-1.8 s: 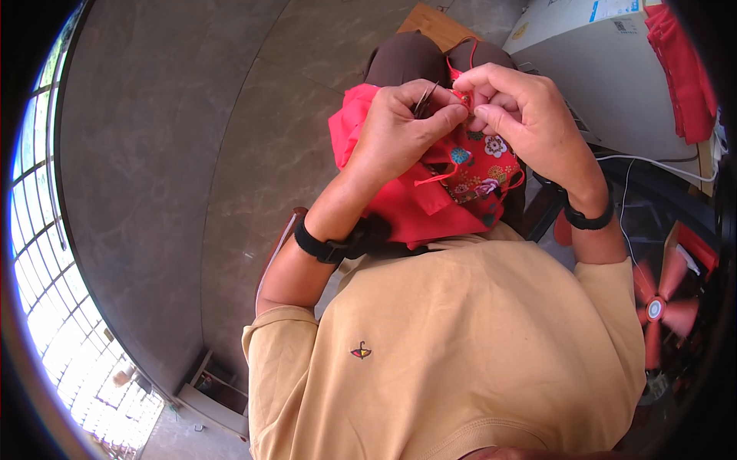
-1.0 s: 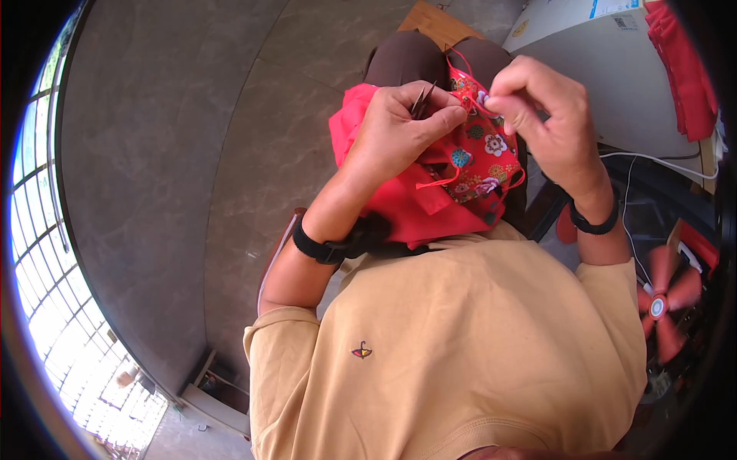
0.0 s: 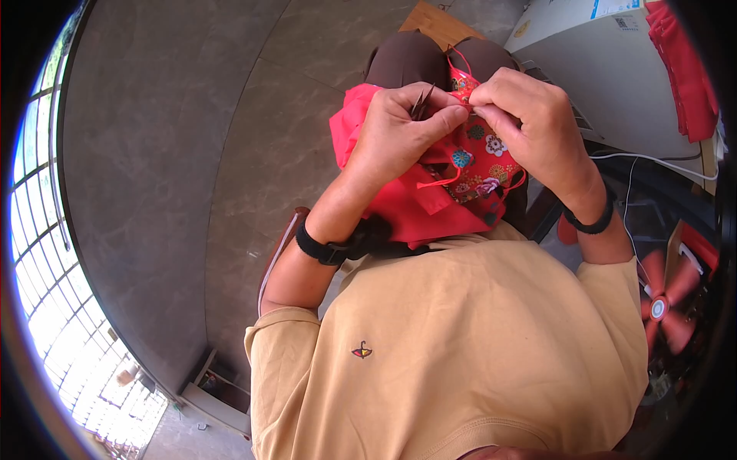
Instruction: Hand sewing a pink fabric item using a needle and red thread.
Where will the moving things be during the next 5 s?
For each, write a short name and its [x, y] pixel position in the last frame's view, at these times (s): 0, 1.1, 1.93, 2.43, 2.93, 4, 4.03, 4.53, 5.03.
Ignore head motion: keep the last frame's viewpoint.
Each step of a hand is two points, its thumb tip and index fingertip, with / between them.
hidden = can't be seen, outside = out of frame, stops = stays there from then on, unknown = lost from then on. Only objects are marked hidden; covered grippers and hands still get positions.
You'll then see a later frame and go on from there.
small metal thread snips: [420, 105] [422, 106] [424, 102] [428, 97] [428, 92] [432, 89] [432, 89] [409, 58] [445, 5]
sewing needle with red thread: [470, 106] [471, 102] hidden hidden hidden [462, 60] [461, 59] [470, 44] [490, 47]
left hand: [461, 111]/[458, 111] [464, 112]/[459, 113] [466, 108]/[461, 109] [465, 108]/[460, 107] [466, 102]/[465, 105] [460, 98]/[458, 99] [459, 97]/[456, 99] [448, 73]/[442, 79] [486, 40]/[474, 46]

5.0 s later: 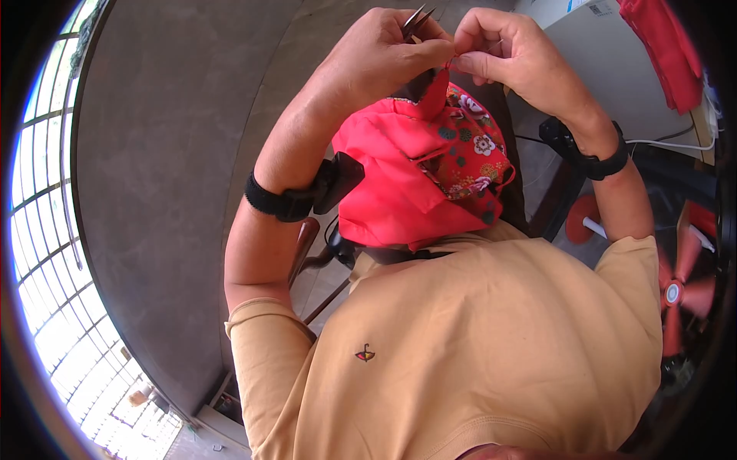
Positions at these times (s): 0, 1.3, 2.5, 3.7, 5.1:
small metal thread snips: [415, 23] [423, 49] [406, 27] [401, 43] hidden
sewing needle with red thread: [458, 54] [501, 34] [481, 25] [475, 27] outside
left hand: [453, 48]/[445, 56] [464, 62]/[462, 59] [461, 35]/[459, 36] [446, 40]/[455, 51] [443, 14]/outside
right hand: [454, 60]/[452, 58] [466, 34]/[473, 41] [489, 23]/[491, 24] [480, 16]/[489, 19] outside

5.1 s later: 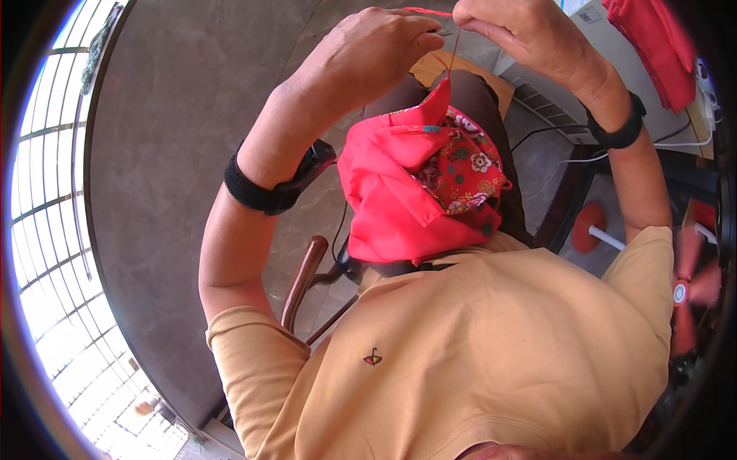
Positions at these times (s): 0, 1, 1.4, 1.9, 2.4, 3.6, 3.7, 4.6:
pink and floral fabric item: [421, 179] [421, 179] [421, 179] [425, 182] [442, 203] [427, 190] [426, 189] [421, 196]
small metal thread snips: hidden hidden hidden hidden [428, 139] [390, 133] [393, 132] [401, 134]
left hand: [436, 42]/[433, 26] [384, 48]/[382, 31] [376, 138]/[362, 101] [409, 142]/[407, 89] [444, 149]/[440, 138] [427, 137]/[425, 142] [431, 137]/[429, 142] [423, 146]/[429, 143]
right hand: [473, 25]/[473, 20] outside [522, 135]/[521, 127] [491, 172]/[493, 168] [482, 141]/[469, 139] [471, 188]/[457, 162] [462, 191]/[449, 169] [442, 204]/[449, 195]

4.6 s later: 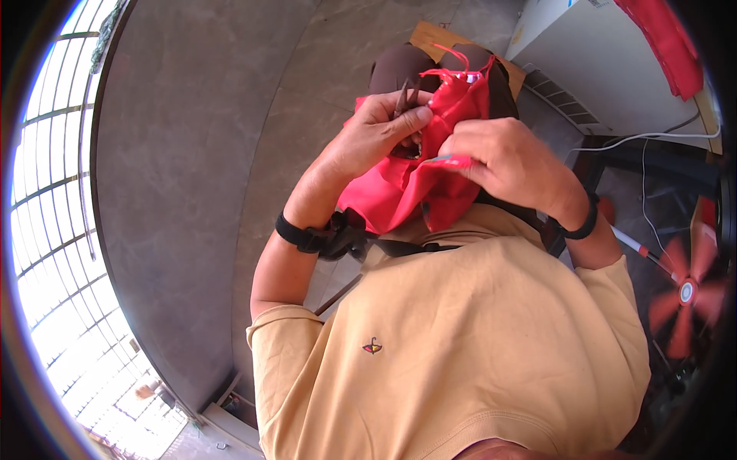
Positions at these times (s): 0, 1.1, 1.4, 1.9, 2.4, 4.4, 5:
pink and floral fabric item: [426, 161] [418, 143] [421, 151] [422, 147] [400, 58] outside outside
small metal thread snips: [407, 100] [371, 79] [403, 81] [412, 75] [350, 18] [436, 25] [383, 16]
left hand: [429, 111]/[435, 110] [408, 83]/[411, 86] [427, 79]/[436, 92] [438, 98]/[437, 75] [382, 32]/[372, 0] [446, 38]/[432, 11] [399, 24]/[380, 2]
right hand: [448, 171]/[455, 161] [484, 133]/[487, 125] [438, 89]/[445, 80] [450, 92]/[442, 76] outside unknown

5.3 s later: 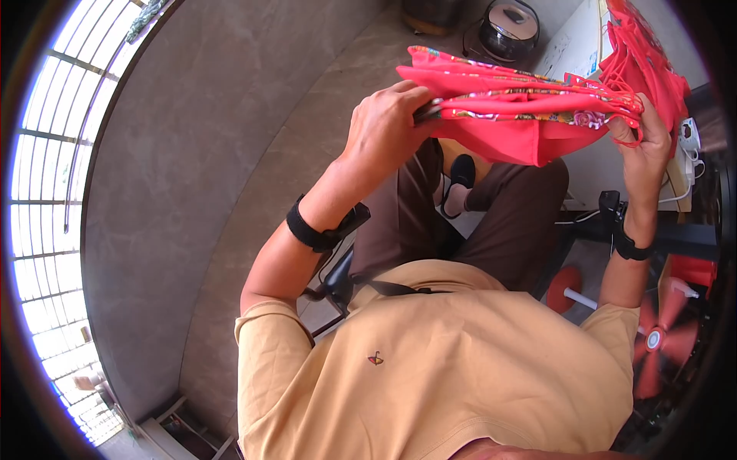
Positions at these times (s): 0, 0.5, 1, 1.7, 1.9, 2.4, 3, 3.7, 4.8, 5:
pink and floral fabric item: [518, 106] [526, 128] [469, 169] [455, 185] [453, 178] [453, 178] [441, 161] [446, 166] stops
small metal thread snips: [428, 110] [428, 102] [435, 145] [440, 188] [405, 157] [435, 208] [488, 181] [442, 203] [440, 195] [441, 197]
sewing needle with red thread: hidden hidden hidden [621, 176] hidden hidden hidden [463, 182] [484, 191] [477, 198]
left hand: [434, 122]/[433, 100] [427, 111]/[420, 94] [469, 115]/[472, 116] [436, 187]/[448, 184] [412, 156]/[429, 146] [449, 209]/[443, 197] [504, 180]/[504, 173] [468, 206]/[455, 196] [461, 190]/[463, 187] [466, 195]/[464, 189]
right hand: [610, 116]/[615, 86] [597, 150]/[611, 129] [481, 228]/[484, 219] [626, 165]/[633, 154] unknown

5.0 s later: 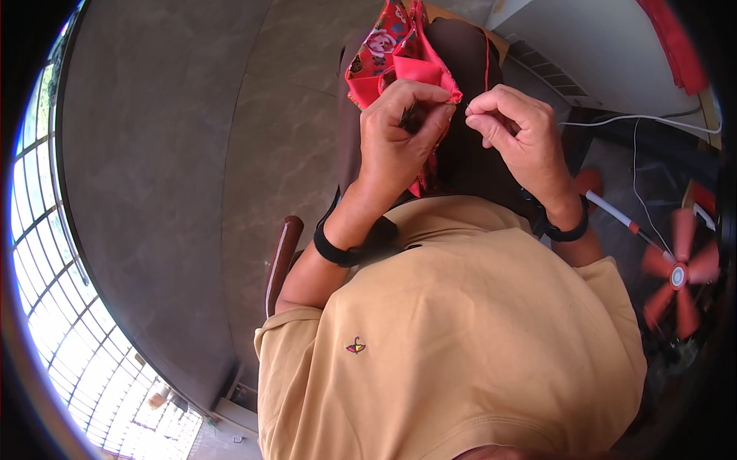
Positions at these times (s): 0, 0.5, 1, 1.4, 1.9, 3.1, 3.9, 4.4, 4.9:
pink and floral fabric item: [407, 76] [406, 72] [405, 73] [404, 71] [404, 72] [404, 70] [407, 95] stops
small metal thread snips: [411, 118] [402, 117] [399, 116] [394, 113] [393, 114] [396, 114] [370, 84] [370, 83] [375, 92]
sewing needle with red thread: [466, 113] [458, 103] [451, 103] [452, 95] [449, 101] [452, 83] hidden hidden [511, 58]
left hand: [449, 109]/[443, 102] [434, 107]/[433, 105] [439, 111]/[432, 102] [439, 103]/[435, 98] [439, 102]/[432, 97] [439, 105]/[435, 100] [407, 86]/[419, 80] [407, 85]/[418, 81] [412, 92]/[429, 91]
right hand: [472, 116]/[476, 116] [477, 105]/[474, 96] [463, 105]/[466, 100] [462, 101]/[463, 97] [456, 114]/[458, 108] [453, 91]/[462, 85] unknown

